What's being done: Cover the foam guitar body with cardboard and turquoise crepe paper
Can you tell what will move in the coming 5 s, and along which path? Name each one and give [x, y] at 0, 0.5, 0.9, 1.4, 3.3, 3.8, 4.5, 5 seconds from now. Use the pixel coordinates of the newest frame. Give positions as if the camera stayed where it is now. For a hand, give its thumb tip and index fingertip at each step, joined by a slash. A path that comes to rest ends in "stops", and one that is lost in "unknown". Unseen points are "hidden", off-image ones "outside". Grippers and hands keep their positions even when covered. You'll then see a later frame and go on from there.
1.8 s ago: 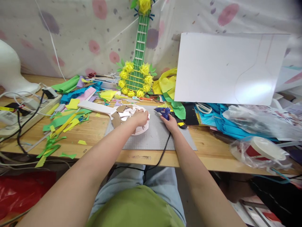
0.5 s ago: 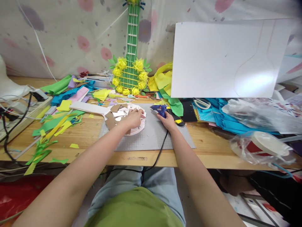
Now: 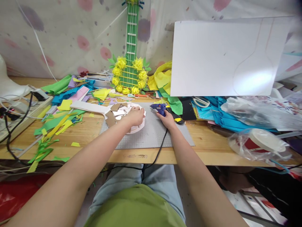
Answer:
white foam guitar body with cardboard patches: [123, 115] [123, 115] [123, 115] [123, 115] [118, 118] [117, 114] [125, 127] [124, 128]
left hand: [141, 117]/[143, 114] [143, 115]/[144, 113] [143, 116]/[142, 114] [142, 117]/[147, 114] [100, 105]/[101, 106] unknown
right hand: [156, 113]/[158, 112] [156, 113]/[158, 112] [156, 113]/[158, 112] [156, 113]/[158, 112] [138, 102]/[136, 105] [137, 104]/[134, 107] [140, 109]/[139, 113] [132, 110]/[130, 108]

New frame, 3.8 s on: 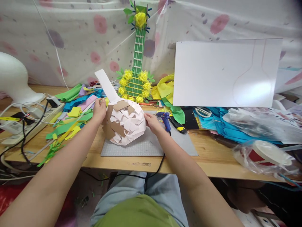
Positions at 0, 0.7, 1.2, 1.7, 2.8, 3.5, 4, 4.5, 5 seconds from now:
white foam guitar body with cardboard patches: [123, 121] [129, 134] [129, 135] [129, 135] [129, 134] [129, 116] [132, 121] [132, 120] [142, 122]
blue hot glue gun: [164, 117] [164, 117] [164, 117] [164, 117] [164, 117] [164, 117] [167, 111] [171, 110] [172, 111]
right hand: [142, 113]/[139, 115] [144, 117]/[143, 121] [136, 118]/[135, 116] [134, 122]/[134, 118] [171, 115]/[175, 110] [163, 121]/[166, 119] [162, 114]/[166, 113] [167, 113]/[171, 111] [168, 114]/[171, 113]

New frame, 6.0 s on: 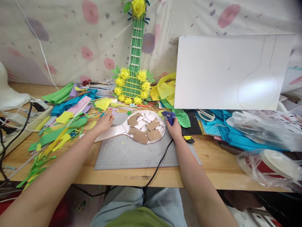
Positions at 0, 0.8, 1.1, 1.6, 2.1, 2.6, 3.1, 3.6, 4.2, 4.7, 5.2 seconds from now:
orange marker pen: [145, 107] [140, 106] [137, 100] [122, 117] [122, 114] [131, 97] [141, 101] [148, 103] stops
small clear pen cap: [112, 115] [106, 116] [106, 117] [105, 116] [114, 116] [104, 115] stops
left hand: [113, 117]/[114, 119] [109, 118]/[108, 117] [109, 117]/[109, 116] [104, 116]/[107, 116] [115, 116]/[118, 115] [104, 113]/[105, 114] [103, 113]/[103, 111] [105, 115]/[107, 114] [103, 114]/[103, 116] [104, 113]/[103, 115] [103, 114]/[102, 113]
right hand: [166, 120]/[171, 118] [144, 107]/[144, 106] [139, 105]/[140, 103] [120, 121]/[122, 120] [122, 116]/[122, 116] [129, 101]/[128, 102] unknown

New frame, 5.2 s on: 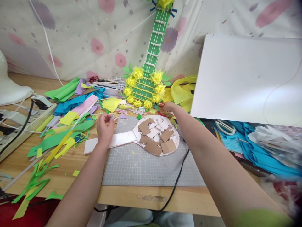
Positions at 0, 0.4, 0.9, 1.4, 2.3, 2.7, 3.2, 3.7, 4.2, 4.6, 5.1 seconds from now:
orange marker pen: [161, 105] [159, 103] [143, 109] [141, 106] [153, 104] [150, 118] [145, 125] [142, 124] [138, 122] [134, 118] [132, 115]
small clear pen cap: [112, 118] [112, 119] [111, 119] [111, 120] [111, 117] [124, 126] [126, 129] [129, 127] [129, 124] [126, 121] [125, 117]
left hand: [113, 118]/[111, 116] [103, 115]/[105, 117] [94, 118]/[96, 119] [111, 120]/[109, 121] [112, 119]/[112, 116] [128, 127]/[126, 125] [123, 126]/[123, 125] [127, 126]/[127, 126] [130, 124]/[124, 122] [127, 121]/[126, 121] [126, 115]/[124, 114]
right hand: [162, 109]/[164, 110] [158, 108]/[160, 110] [141, 111]/[142, 112] [142, 107]/[143, 108] [149, 95]/[145, 104] [153, 109]/[147, 118] [146, 123]/[146, 123] [141, 124]/[143, 125] [141, 121]/[142, 123] [151, 111]/[153, 112] [205, 115]/[204, 115]

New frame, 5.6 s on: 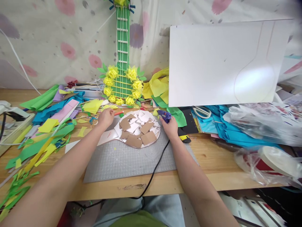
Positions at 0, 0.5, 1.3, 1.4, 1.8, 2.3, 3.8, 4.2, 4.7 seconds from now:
blue hot glue gun: [165, 115] [174, 114] [172, 113] [170, 111] [167, 109] [173, 108] [158, 118] [166, 115] [164, 115]
small brown cardboard scrap: hidden hidden hidden hidden hidden [152, 104] [126, 119] [129, 116] [131, 117]
left hand: [113, 112]/[114, 112] [123, 110]/[125, 109] [141, 108]/[143, 105] [139, 107]/[141, 104] [145, 109]/[146, 108] [151, 108]/[149, 107] [128, 115]/[128, 115] [130, 111]/[131, 113] [132, 110]/[132, 107]
right hand: [161, 117]/[164, 117] [168, 114]/[166, 117] [167, 114]/[165, 116] [165, 112]/[164, 115] [163, 110]/[163, 110] [169, 109]/[166, 112] [155, 120]/[155, 124] [162, 116]/[161, 119] [159, 117]/[159, 120]

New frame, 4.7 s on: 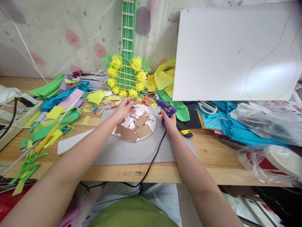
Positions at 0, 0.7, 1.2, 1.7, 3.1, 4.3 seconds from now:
blue hot glue gun: [166, 108] [156, 113] [155, 113] [156, 112] [157, 112] [163, 111]
small brown cardboard scrap: [133, 108] [134, 110] [134, 111] [135, 111] [136, 113] [131, 96]
left hand: [134, 101]/[135, 99] [136, 106]/[134, 107] [138, 108]/[137, 108] [140, 108]/[140, 110] [141, 106]/[141, 113] [136, 96]/[134, 100]
right hand: [162, 109]/[161, 112] [153, 116]/[154, 121] [152, 116]/[154, 121] [152, 116]/[155, 119] [154, 114]/[157, 120] [159, 112]/[159, 119]

